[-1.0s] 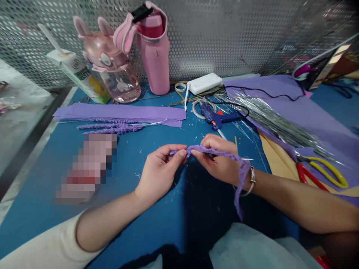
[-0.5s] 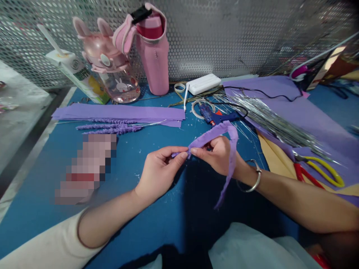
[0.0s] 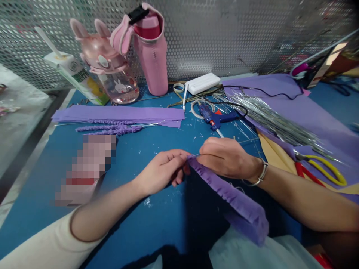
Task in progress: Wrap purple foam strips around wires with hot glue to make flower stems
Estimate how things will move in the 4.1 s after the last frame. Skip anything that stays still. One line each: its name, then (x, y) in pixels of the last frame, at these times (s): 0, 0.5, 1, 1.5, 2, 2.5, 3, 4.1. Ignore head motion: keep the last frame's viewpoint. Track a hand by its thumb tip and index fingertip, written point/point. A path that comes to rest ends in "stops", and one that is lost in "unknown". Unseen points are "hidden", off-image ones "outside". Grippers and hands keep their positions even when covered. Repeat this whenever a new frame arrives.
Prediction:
purple foam strip on wire stem: (219, 185) (217, 183) (222, 168) (219, 176) (219, 172) (227, 176) (202, 160) (199, 164)
left hand: (190, 152)/(195, 162) (193, 155)/(190, 160) (189, 161)/(191, 162) (174, 140)/(175, 144) (185, 147)/(189, 152) (195, 159)/(196, 147) (197, 164)/(198, 155) (195, 164)/(196, 165)
right hand: (202, 160)/(203, 165) (199, 159)/(199, 162) (199, 160)/(197, 159) (205, 147)/(199, 148) (208, 149)/(203, 143) (215, 181)/(204, 170) (202, 166)/(198, 162) (200, 163)/(193, 168)

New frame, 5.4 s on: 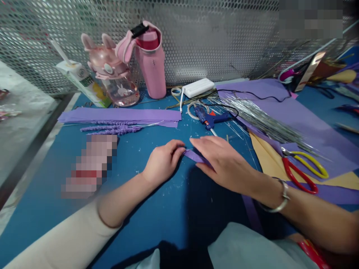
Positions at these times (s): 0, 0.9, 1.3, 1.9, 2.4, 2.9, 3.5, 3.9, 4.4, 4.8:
purple foam strip on wire stem: (194, 156) (207, 184) (204, 178) (205, 177) (202, 175) stops
blue hot glue gun: (209, 118) (209, 118) (207, 117) (213, 110) (217, 137) (213, 147) (210, 148) (210, 146) (210, 147) (219, 146)
left hand: (184, 150)/(185, 144) (169, 148)/(178, 144) (176, 151)/(185, 154) (182, 150)/(186, 153) (174, 151)/(178, 149) (175, 151)/(182, 149) stops
right hand: (196, 160)/(190, 148) (228, 132)/(217, 128) (215, 120)/(206, 113) (220, 115)/(210, 109) (221, 143)/(216, 141) (216, 154)/(209, 148) (215, 155)/(210, 152) (214, 153)/(209, 147) (214, 154)/(210, 149) (225, 153)/(214, 142)

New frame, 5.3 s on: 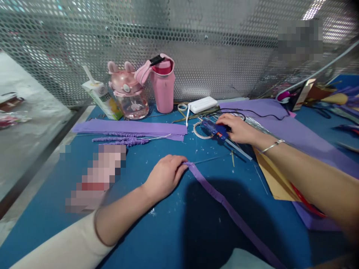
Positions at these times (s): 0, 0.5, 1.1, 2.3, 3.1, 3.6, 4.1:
purple foam strip on wire stem: (208, 187) (203, 192) (202, 186) (214, 178) (198, 168) (222, 190) (218, 190)
left hand: (187, 167)/(190, 165) (178, 159)/(182, 162) (185, 155)/(186, 156) (184, 164)/(188, 163) (184, 160)/(186, 166) (188, 162)/(190, 162) (187, 165)/(189, 163)
right hand: (225, 132)/(215, 126) (222, 134)/(208, 125) (199, 166)/(195, 164) (196, 170)/(198, 171) (200, 164)/(196, 167) (195, 163)/(193, 169) (195, 163)/(192, 171)

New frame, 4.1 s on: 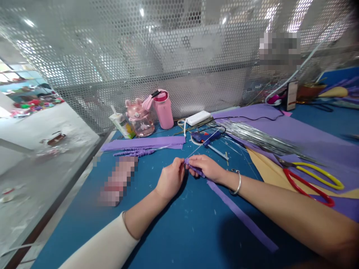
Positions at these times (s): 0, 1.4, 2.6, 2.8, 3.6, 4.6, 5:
purple foam strip on wire stem: (211, 184) (212, 181) (210, 181) (209, 179) (212, 182) (206, 183) (199, 181)
left hand: (183, 165)/(185, 164) (185, 161)/(187, 170) (182, 170)/(186, 165) (182, 169)/(186, 164) (185, 175)/(186, 161) (172, 154)/(176, 154) (172, 156)/(173, 159)
right hand: (188, 162)/(187, 169) (191, 156)/(190, 160) (188, 162)/(189, 168) (189, 158)/(189, 163) (189, 169)/(188, 171) (192, 158)/(189, 163) (194, 170)/(191, 171)

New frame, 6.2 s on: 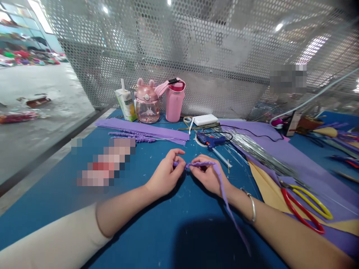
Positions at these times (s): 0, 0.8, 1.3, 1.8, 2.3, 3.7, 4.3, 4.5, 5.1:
purple foam strip on wire stem: (215, 167) (217, 161) (199, 200) (199, 200) (199, 200) (201, 204) (202, 203) (202, 204) (200, 199)
blue hot glue gun: (209, 140) (209, 140) (209, 140) (207, 141) (208, 141) (214, 169) (212, 169) (213, 171) (224, 156)
left hand: (186, 162)/(185, 155) (189, 168)/(190, 157) (177, 160)/(181, 153) (170, 155)/(174, 151) (171, 160)/(178, 153) (180, 170)/(188, 169) stops
right hand: (191, 166)/(190, 168) (192, 172)/(190, 174) (206, 169)/(196, 157) (217, 144)/(208, 135) (215, 143)/(210, 138) (218, 176)/(217, 179) (217, 176)/(225, 185) (217, 178)/(221, 184) (227, 165)/(219, 155)

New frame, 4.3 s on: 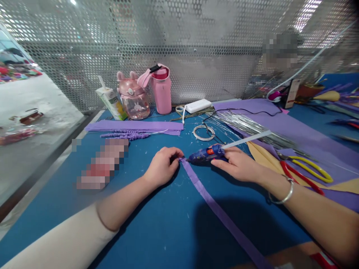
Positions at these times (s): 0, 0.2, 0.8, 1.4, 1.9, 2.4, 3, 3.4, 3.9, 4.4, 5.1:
purple foam strip on wire stem: (201, 188) (201, 189) (199, 185) (201, 188) (197, 189) (195, 190) (201, 163) (204, 154) (201, 158) (202, 174) (195, 187)
blue hot glue gun: (207, 154) (208, 156) (217, 139) (208, 134) (211, 134) stops
left hand: (177, 160)/(183, 158) (177, 160)/(183, 158) (177, 160)/(183, 159) (178, 159)/(182, 154) (179, 148)/(176, 146) (182, 150)/(180, 157) (184, 154)/(182, 157) (182, 150)/(181, 153) (175, 147)/(173, 148) (180, 149)/(183, 151) (183, 155)/(187, 153)
right hand: (213, 160)/(222, 168) (213, 162)/(218, 167) (222, 148)/(213, 139) (217, 138)/(202, 132) (194, 157)/(188, 160) (187, 166)/(189, 161) (187, 159)/(188, 161) (190, 159)/(188, 162) (201, 157)/(196, 164) (202, 158)/(193, 159) (189, 159)/(187, 164)

